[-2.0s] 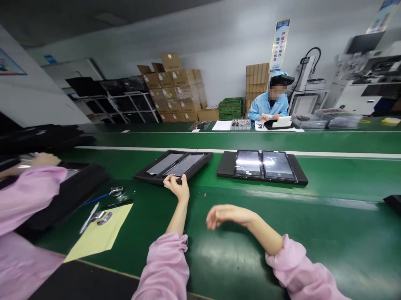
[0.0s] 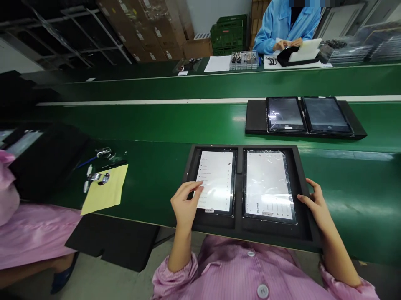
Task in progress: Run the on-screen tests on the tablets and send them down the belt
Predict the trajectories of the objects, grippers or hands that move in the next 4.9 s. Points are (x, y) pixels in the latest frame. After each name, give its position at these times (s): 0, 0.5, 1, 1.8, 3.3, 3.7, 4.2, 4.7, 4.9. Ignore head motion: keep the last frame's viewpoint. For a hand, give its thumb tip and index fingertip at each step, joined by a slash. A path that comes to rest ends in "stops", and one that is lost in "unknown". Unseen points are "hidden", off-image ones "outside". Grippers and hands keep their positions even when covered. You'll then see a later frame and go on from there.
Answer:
left hand: (202, 186)/(202, 184) (185, 184)/(190, 179) (202, 192)/(205, 184) (193, 192)/(197, 177) (199, 188)/(196, 172) (213, 177)/(217, 166) (232, 168)/(234, 149) (230, 169)/(232, 150) (229, 171)/(234, 154)
right hand: (296, 194)/(303, 180) (302, 190)/(318, 176) (280, 212)/(267, 201) (292, 194)/(275, 190) (300, 193)/(282, 183) (263, 197)/(261, 181) (269, 159)/(269, 150) (267, 161)/(269, 154) (270, 162)/(269, 161)

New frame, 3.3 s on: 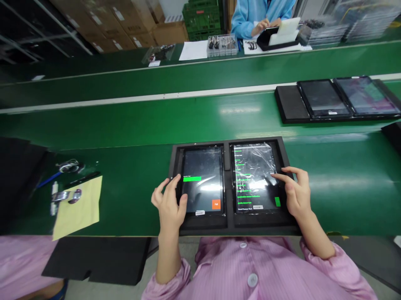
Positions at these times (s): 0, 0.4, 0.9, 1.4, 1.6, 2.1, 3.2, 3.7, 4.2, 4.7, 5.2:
left hand: (186, 193)/(181, 175) (200, 178)/(204, 166) (220, 165)/(220, 145) (218, 167)/(218, 147) (217, 169)/(221, 151) (206, 157)/(207, 152) (207, 141)/(208, 147) (207, 152)/(213, 148) (206, 156)/(215, 150) (212, 146)/(214, 149) (211, 163)/(215, 149)
right hand: (287, 184)/(270, 175) (253, 191)/(251, 175) (257, 152)/(256, 143) (255, 154)/(257, 146) (258, 154)/(257, 153) (263, 150)/(258, 150) (273, 154)/(262, 137) (265, 154)/(255, 150) (261, 157)/(259, 164) (270, 150)/(263, 154) (272, 163)/(262, 170)

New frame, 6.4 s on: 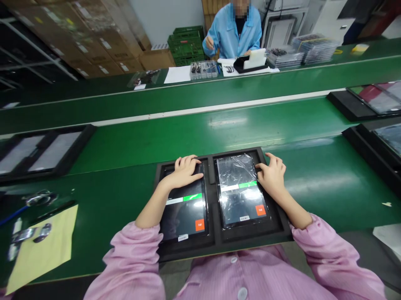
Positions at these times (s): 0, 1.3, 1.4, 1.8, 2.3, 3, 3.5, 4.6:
right hand: (262, 172)/(256, 169) (262, 173)/(255, 166) (262, 173)/(255, 166) (260, 167)/(252, 161) (247, 158)/(241, 155) (246, 155)/(246, 155) (247, 154)/(248, 155) (254, 157)/(249, 154)

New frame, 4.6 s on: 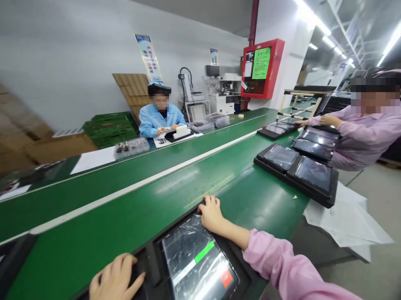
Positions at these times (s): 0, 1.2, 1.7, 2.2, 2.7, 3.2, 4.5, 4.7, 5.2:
black foam tray holding two tablets: (158, 279) (158, 279) outside outside (181, 215) (166, 195) (163, 200) stops
black foam tray holding two tablets: (13, 258) (13, 258) (13, 258) (13, 258) (13, 258) (13, 258) outside outside outside
left hand: (138, 268)/(136, 265) outside/(150, 274) (147, 298)/(149, 275) unknown
right hand: (203, 212)/(198, 211) (223, 226)/(214, 220) (222, 228)/(211, 218) (224, 229)/(211, 219) (236, 203)/(232, 189) (229, 207)/(224, 203) unknown

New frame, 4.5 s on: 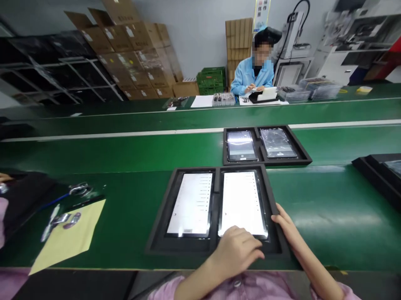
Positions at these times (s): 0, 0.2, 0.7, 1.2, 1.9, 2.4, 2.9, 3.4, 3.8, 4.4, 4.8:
black foam tray holding two tablets: (216, 210) (233, 217) stops
left hand: (262, 252)/(257, 245) (222, 225)/(225, 216) (220, 232)/(223, 210) (191, 225)/(191, 204) (197, 233)/(200, 217) (196, 227)/(198, 214) (199, 226)/(198, 205) (207, 208)/(210, 196) (233, 191)/(231, 175) (231, 197)/(228, 188) (219, 184)/(219, 183)

